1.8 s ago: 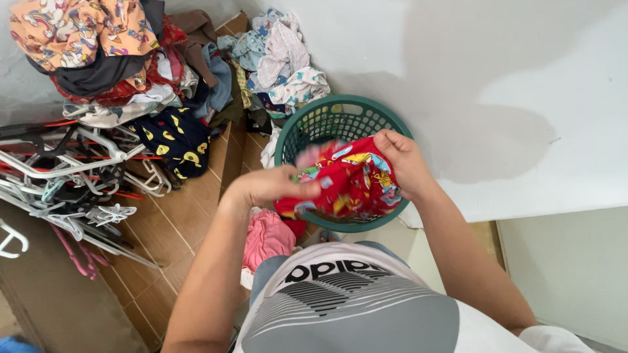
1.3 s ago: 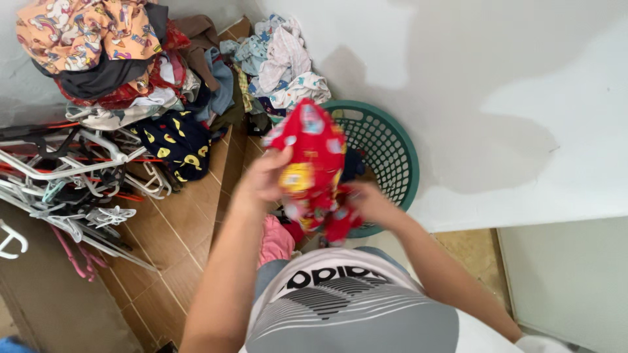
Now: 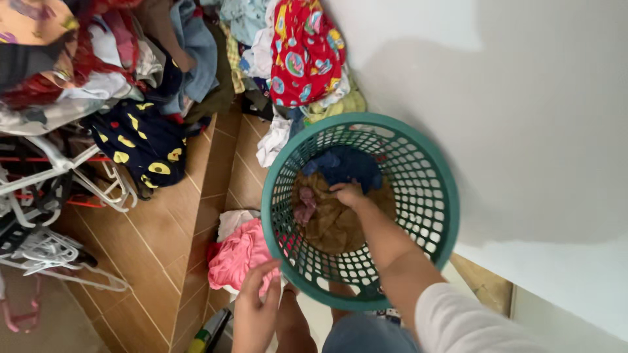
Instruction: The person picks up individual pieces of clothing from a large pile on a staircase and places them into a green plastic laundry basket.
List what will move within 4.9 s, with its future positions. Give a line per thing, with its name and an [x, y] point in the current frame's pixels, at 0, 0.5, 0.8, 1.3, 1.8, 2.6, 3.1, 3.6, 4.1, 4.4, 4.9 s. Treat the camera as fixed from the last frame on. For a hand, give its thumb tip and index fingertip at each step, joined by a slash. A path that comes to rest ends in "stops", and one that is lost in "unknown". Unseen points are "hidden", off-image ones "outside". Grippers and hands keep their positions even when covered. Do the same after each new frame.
dark blue garment: [343, 167] [324, 219] [338, 257] [329, 223] [271, 246] [236, 272] [227, 252] stops
bunch of blue and pink socks: hidden [364, 187] [364, 187] [364, 187] [364, 187] [364, 187] [364, 187] [353, 172] [343, 177] [309, 202] [316, 217]
left hand: [277, 279]/[276, 263] [302, 260]/[304, 250] [332, 278]/[330, 246] [223, 279]/[228, 266] [196, 328]/[200, 263] [193, 311]/[194, 290] [292, 275]/[292, 260] [296, 266]/[301, 255] [296, 262]/[301, 253] [292, 264]/[299, 254] [294, 265]/[292, 251]
right hand: [330, 193]/[330, 187] [326, 249]/[328, 231] [371, 294]/[378, 253] [449, 228]/[438, 225] outside/[305, 292] [317, 255]/[308, 250] [352, 209]/[352, 205] [363, 182]/[365, 174] [362, 186]/[350, 169] [314, 200]/[320, 187] [320, 214]/[312, 210]

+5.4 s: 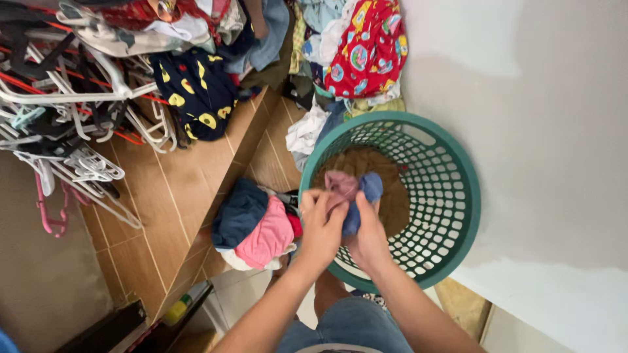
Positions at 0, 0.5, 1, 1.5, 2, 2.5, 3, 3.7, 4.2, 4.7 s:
green plastic laundry basket: [391, 201] [391, 201] [391, 201] [391, 201] [375, 199] [385, 205] [383, 231] [253, 220] [127, 307] [224, 312]
bunch of blue and pink socks: [353, 194] [343, 170] [354, 85] outside outside stops
large brown cloth: [371, 181] [371, 181] [371, 181] [371, 181] [371, 181] [371, 181] [371, 181] [371, 181] [371, 181] [245, 187]
left hand: [342, 204]/[336, 193] [342, 168]/[342, 163] [371, 143]/[353, 112] [342, 153]/[339, 140] [321, 191]/[297, 163] [315, 235]/[305, 216] [312, 250]/[311, 236] outside/[58, 346] outside outside
right hand: [360, 199]/[347, 189] [369, 162]/[346, 158] [373, 91]/[351, 94] outside [417, 81]/[410, 76] [447, 261]/[481, 249] [445, 285]/[455, 281] [423, 293]/[448, 256] [212, 244]/[202, 183] [172, 261]/[165, 257]

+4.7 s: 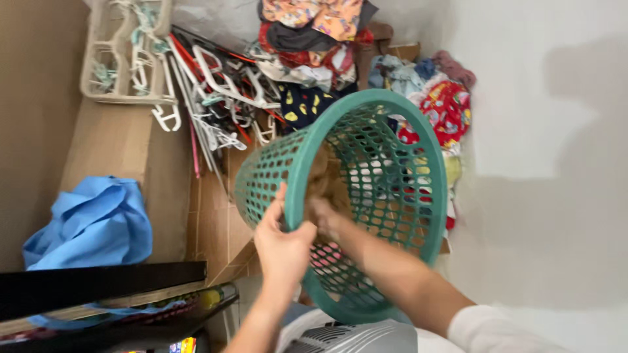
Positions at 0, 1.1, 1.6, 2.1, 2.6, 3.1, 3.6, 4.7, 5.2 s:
green plastic laundry basket: [343, 204] [471, 230] [449, 224] [432, 226] [318, 223] [291, 190] [370, 169] [407, 228] [420, 215]
large brown cloth: [326, 186] [408, 237] [397, 252] [389, 247] [292, 32] [66, 85] stops
left hand: [306, 221]/[297, 197] [401, 211]/[401, 183] [386, 209]/[386, 178] [353, 198]/[349, 186] [232, 204]/[240, 209] [204, 200]/[215, 201] [275, 154]/[278, 174] [352, 235]/[340, 222] [360, 222]/[349, 208]
right hand: [303, 188]/[289, 193] [389, 186]/[391, 186] [381, 202]/[382, 205] [383, 217]/[377, 222] outside [221, 114]/[221, 108] [447, 167]/[448, 160] [465, 241]/[486, 236] [461, 156]/[480, 146]

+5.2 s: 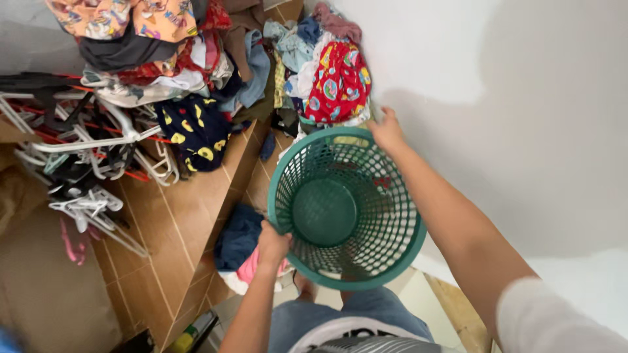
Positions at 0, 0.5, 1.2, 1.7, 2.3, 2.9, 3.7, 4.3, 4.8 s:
green plastic laundry basket: [346, 208] [335, 202] stops
red cartoon-print garment: [338, 82] [343, 76] [341, 143] [336, 117] [336, 117] [336, 117] [336, 117] hidden hidden
pale pink and white printed clothes: [309, 74] [309, 74] [309, 74] [336, 89] [327, 169] [324, 167] [324, 167] hidden hidden
yellow-green garment: [351, 134] [351, 134] [351, 134] [351, 134] [351, 134] [345, 120] [338, 182] stops
white and mint patterned clothes: hidden hidden hidden hidden hidden hidden [349, 117] [326, 174] [331, 157]
white and green garment: hidden hidden hidden hidden hidden hidden hidden [355, 126] [356, 140]
left hand: [287, 237]/[270, 227] [281, 190]/[265, 176] [325, 182]/[321, 177] [321, 173]/[322, 171] [319, 185]/[315, 174] [322, 166]/[315, 157] [333, 191]/[330, 185] [314, 236]/[302, 228] [325, 189]/[319, 180]
right hand: [368, 123]/[385, 105] [348, 70]/[346, 45] [351, 135]/[353, 124] [353, 99]/[356, 80] [360, 160]/[350, 143] [367, 120]/[359, 114] [367, 117]/[367, 117] [372, 169]/[357, 161] [358, 116]/[360, 110]

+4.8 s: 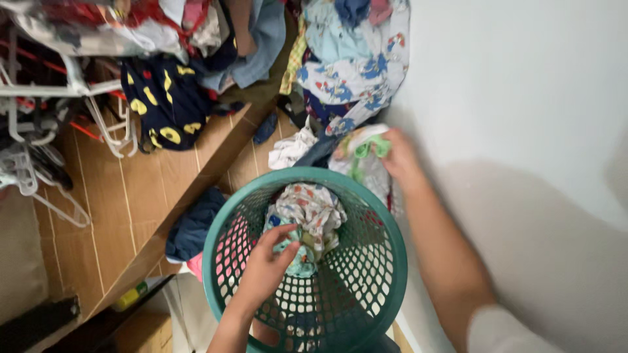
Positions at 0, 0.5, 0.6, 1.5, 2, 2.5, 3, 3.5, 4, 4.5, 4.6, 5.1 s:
bunch of blue and pink socks: [361, 10] [361, 10] [361, 10] [331, 231] hidden hidden hidden hidden hidden hidden hidden hidden
white and green garment: [361, 162] [292, 251] [301, 238] hidden hidden hidden hidden hidden hidden hidden hidden hidden
light blue printed clothes: [351, 61] [351, 61] [351, 61] [304, 232] [314, 221] [314, 221] [314, 221] [314, 221] [314, 221] hidden hidden hidden
navy printed and gray-blue clothes: [327, 108] [327, 108] [327, 108] [327, 108] [342, 57] [319, 181] [286, 254] [304, 201] stops
blue denim shorts: [319, 152] [319, 152] [319, 152] [319, 152] [319, 152] [319, 152] [319, 152] [343, 142] [351, 145] [306, 244] stops
yellow plaid and gray-green clothes: [293, 61] [293, 61] [293, 61] [293, 61] [293, 61] [293, 61] [293, 61] [293, 61] [293, 61] [327, 51] [325, 54] [336, 76]
left hand: [296, 244]/[292, 223] [294, 233]/[297, 212] [288, 240]/[296, 220] [289, 216]/[281, 196] [303, 260]/[302, 255] [260, 210]/[265, 194] [243, 257]/[216, 238] [311, 255]/[284, 225] [296, 233]/[258, 191] [283, 210]/[272, 194] [283, 192]/[274, 175] [279, 170]/[263, 148]
right hand: [375, 130]/[381, 119] [338, 182]/[335, 179] [346, 95]/[353, 81] [345, 256]/[330, 229] [338, 71]/[362, 29] [390, 170]/[370, 150] [347, 222]/[344, 225] [348, 168]/[366, 136] [376, 206]/[372, 204] [306, 65]/[318, 11] [312, 81]/[306, 33] [373, 107]/[379, 84]

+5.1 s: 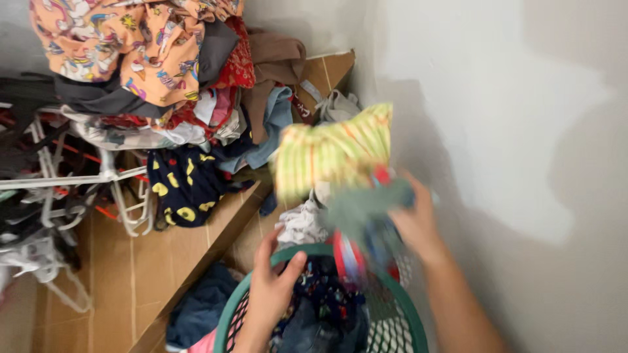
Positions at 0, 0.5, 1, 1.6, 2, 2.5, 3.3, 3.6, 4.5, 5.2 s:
yellow plaid and gray-green clothes: [348, 181] [360, 293] stops
cream garment: [369, 203] [369, 203] [350, 171] outside [352, 308] [352, 308] [352, 308] [352, 308] hidden hidden
bunch of red and blue clothes: [355, 229] [355, 229] [355, 229] [355, 229] [364, 230] [362, 224] [303, 336] [325, 326] [326, 338] [326, 338]
white floral and gray clothes: [337, 106] [337, 106] [337, 106] [337, 106] [337, 106] [337, 106] [337, 106] [337, 106] [352, 179] [321, 324]
left hand: [300, 264]/[285, 242] [289, 338]/[294, 320] [321, 242]/[317, 219] [315, 310]/[306, 290] [348, 278]/[340, 259] [349, 265]/[345, 247] outside/[285, 333] [312, 321]/[318, 301] [299, 224]/[287, 212] [304, 261]/[304, 256]
right hand: [381, 204]/[385, 183] [364, 286]/[361, 275] [350, 184]/[343, 161] [357, 325]/[351, 314] [371, 234]/[384, 223] [369, 210]/[373, 200] [361, 335]/[359, 305] [337, 270]/[330, 258] [364, 178]/[367, 161] [360, 235]/[356, 232]

